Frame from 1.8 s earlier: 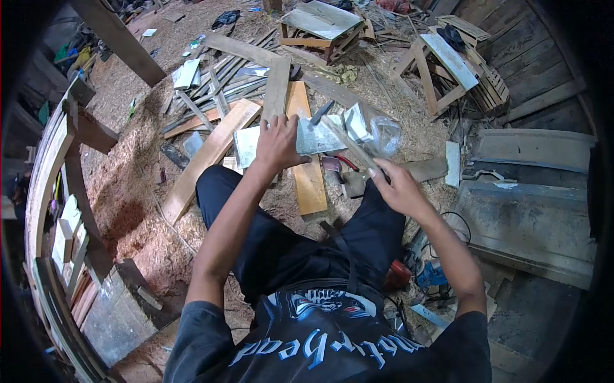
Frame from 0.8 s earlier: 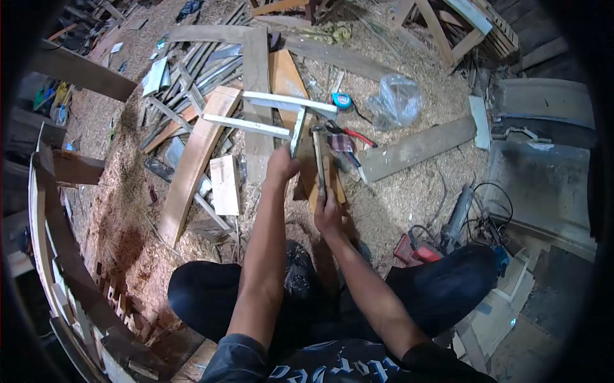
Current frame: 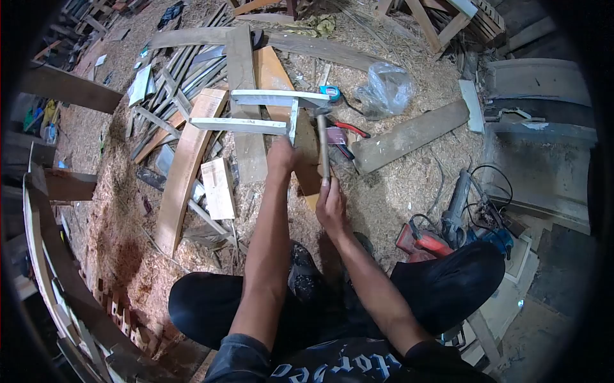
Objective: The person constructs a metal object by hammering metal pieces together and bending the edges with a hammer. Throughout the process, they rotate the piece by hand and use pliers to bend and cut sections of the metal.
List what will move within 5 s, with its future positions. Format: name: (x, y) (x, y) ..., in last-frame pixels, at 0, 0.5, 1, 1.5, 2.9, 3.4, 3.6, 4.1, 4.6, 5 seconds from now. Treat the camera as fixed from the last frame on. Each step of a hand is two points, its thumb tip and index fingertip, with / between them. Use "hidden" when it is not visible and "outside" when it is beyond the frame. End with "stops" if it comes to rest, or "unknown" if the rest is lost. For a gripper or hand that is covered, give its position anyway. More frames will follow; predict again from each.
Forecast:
wooden-handled hammer: (324, 148) (324, 153) (323, 59) (331, 75) (360, 58) (365, 50) (341, 98) (360, 89) (383, 25) (378, 82)
sheet-metal-clad board assembly: (290, 127) (287, 128) (259, 91) (271, 88) (289, 99) (291, 99) (290, 99) (294, 104) (292, 104) (291, 109)
left hand: (295, 152)/(288, 147) (292, 151)/(286, 146) (256, 103)/(258, 102) (268, 83)/(280, 88) (284, 95)/(288, 97) (288, 96)/(292, 98) (287, 96)/(290, 98) (290, 101)/(292, 104) (290, 104)/(293, 107) (289, 108)/(292, 111)
right hand: (324, 181)/(326, 182) (324, 185)/(321, 188) (330, 112)/(334, 118) (370, 124)/(360, 94) (412, 114)/(401, 68) (414, 106)/(409, 60) (384, 145)/(375, 102) (399, 133)/(394, 101) (420, 84)/(406, 67) (431, 105)/(411, 77)

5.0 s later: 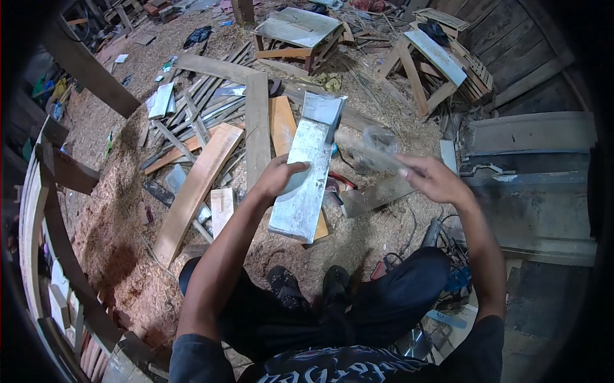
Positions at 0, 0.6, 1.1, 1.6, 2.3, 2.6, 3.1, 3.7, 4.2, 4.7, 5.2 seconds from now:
wooden-handled hammer: (371, 155) (356, 169) (369, 139) (349, 153) (318, 203) (314, 205) (316, 203) (316, 200) (347, 148) (363, 147) (371, 183)
sheet-metal-clad board assembly: (308, 164) (309, 164) (310, 164) (288, 154) (298, 179) (295, 179) (295, 179) (294, 180) (286, 164) (298, 159) (320, 166)
left hand: (308, 163)/(308, 165) (309, 162)/(308, 162) (310, 162)/(310, 160) (295, 167)/(286, 154) (302, 197)/(293, 194) (300, 198)/(291, 196) (300, 197)/(292, 195) (299, 196)/(291, 192) (289, 171)/(283, 165) (295, 159)/(296, 157) (318, 165)/(304, 162)
right hand: (404, 173)/(394, 153) (386, 195)/(383, 167) (391, 183)/(390, 152) (375, 179)/(372, 160) (313, 225)/(315, 221) (317, 223)/(319, 223) (317, 222)/(320, 219) (316, 220)/(320, 217) (343, 183)/(345, 182) (374, 188)/(371, 185) (375, 204)/(365, 199)

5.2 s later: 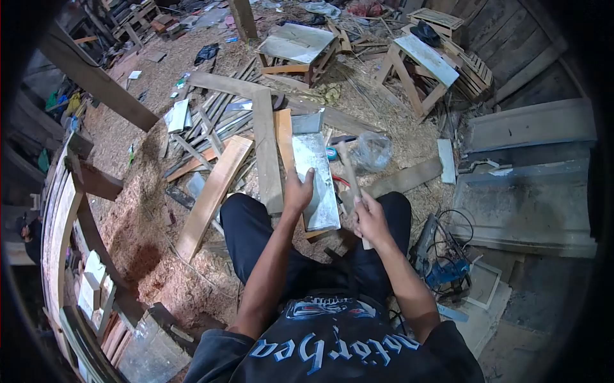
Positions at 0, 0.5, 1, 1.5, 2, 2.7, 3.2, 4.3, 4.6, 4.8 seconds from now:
wooden-handled hammer: (352, 182) (358, 184) (349, 188) (347, 187) (354, 180) (354, 183) (353, 168) (346, 170) (350, 169) (340, 163)
right hand: (355, 199)/(349, 196) (359, 200)/(352, 200) (355, 208)/(350, 200) (355, 204)/(353, 197) (362, 202)/(364, 186) (355, 202)/(355, 190) (362, 197)/(367, 171) (368, 201)/(363, 175) (371, 199)/(364, 173) (363, 195)/(357, 169)

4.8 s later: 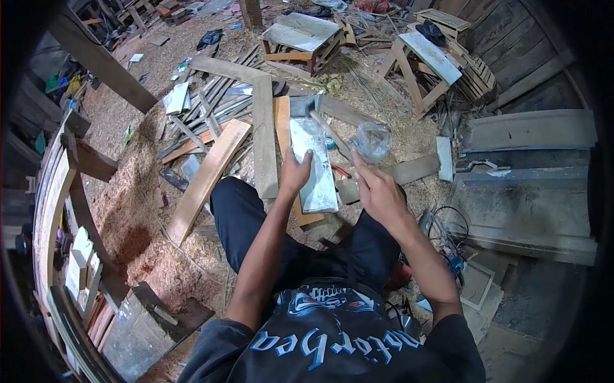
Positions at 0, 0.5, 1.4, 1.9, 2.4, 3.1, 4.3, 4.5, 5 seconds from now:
wooden-handled hammer: (340, 145) (339, 141) (347, 140) (349, 142) (320, 178) (308, 182) (316, 176) (332, 165) (336, 127)
sheet-metal-clad board assembly: (311, 154) (312, 155) (315, 159) (301, 149) (286, 162) (289, 162) (289, 165) (283, 161) (271, 135)
left hand: (310, 151)/(296, 147) (310, 152)/(297, 148) (314, 159)/(299, 154) (307, 157)/(292, 151) (292, 181)/(286, 172) (294, 180)/(290, 185) (297, 185)/(299, 184) (289, 175)/(285, 174) (272, 140)/(278, 144)
right hand: (361, 178)/(356, 151) (364, 169)/(355, 145) (373, 160)/(357, 139) (376, 162)/(374, 150) (328, 196)/(330, 191) (312, 200)/(314, 194) (319, 197)/(323, 181) (333, 188)/(335, 181) (355, 159)/(356, 140)

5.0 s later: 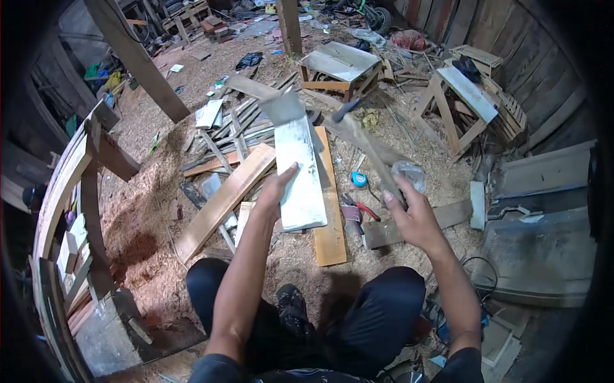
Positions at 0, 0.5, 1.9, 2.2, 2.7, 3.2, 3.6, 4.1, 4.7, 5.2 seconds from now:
wooden-handled hammer: (372, 156) (371, 185) (362, 204) (349, 216) (355, 213) (368, 230) (386, 190) (374, 198) (390, 187) (391, 205)
sheet-metal-clad board assembly: (297, 161) (310, 181) (312, 173) (322, 187) (328, 187) (341, 188) (333, 177) (323, 182) (341, 196) (343, 198)
left hand: (298, 166)/(305, 172) (299, 178)/(291, 182) (320, 186)/(306, 178) (329, 206)/(318, 196) (332, 207)/(325, 196) (333, 213)/(336, 193) (317, 197)/(326, 178) (323, 196)/(323, 194) (341, 209)/(337, 203) (342, 211)/(338, 204)
right hand: (391, 196)/(393, 174) (396, 215)/(390, 203) (354, 234)/(361, 223) (346, 235)/(349, 223) (350, 233)/(355, 224) (369, 252)/(372, 244) (389, 232)/(393, 218) (383, 230)/(385, 219) (407, 223)/(409, 212) (405, 234)/(407, 224)

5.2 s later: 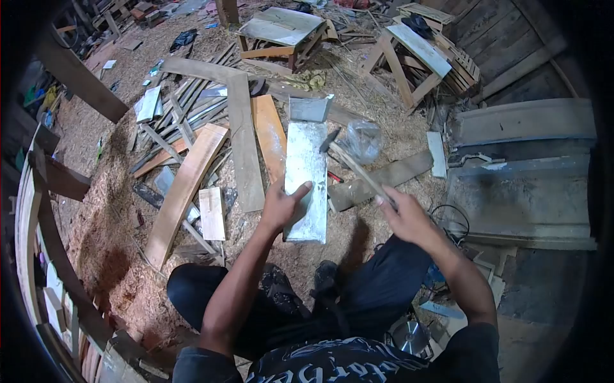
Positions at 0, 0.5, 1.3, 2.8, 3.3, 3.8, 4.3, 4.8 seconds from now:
wooden-handled hammer: (360, 171) (357, 176) (364, 175) (322, 153) (310, 160) (316, 159) (326, 170) (323, 174)
sheet-metal-clad board assembly: (307, 169) (310, 169) (311, 169) (285, 179) (277, 183) (278, 190) (285, 198) (287, 197)
left hand: (309, 184)/(302, 176) (312, 185)/(306, 177) (311, 182)/(307, 177) (273, 163)/(272, 159) (255, 174)/(269, 165) (265, 176)/(279, 177) (295, 214)/(289, 195) (297, 207)/(289, 194)
right hand: (380, 199)/(379, 187) (377, 205)/(377, 191) (383, 206)/(382, 189) (297, 167)/(300, 164) (292, 195)/(291, 185) (304, 188)/(305, 176) (312, 193)/(319, 171) (312, 194)/(317, 178)

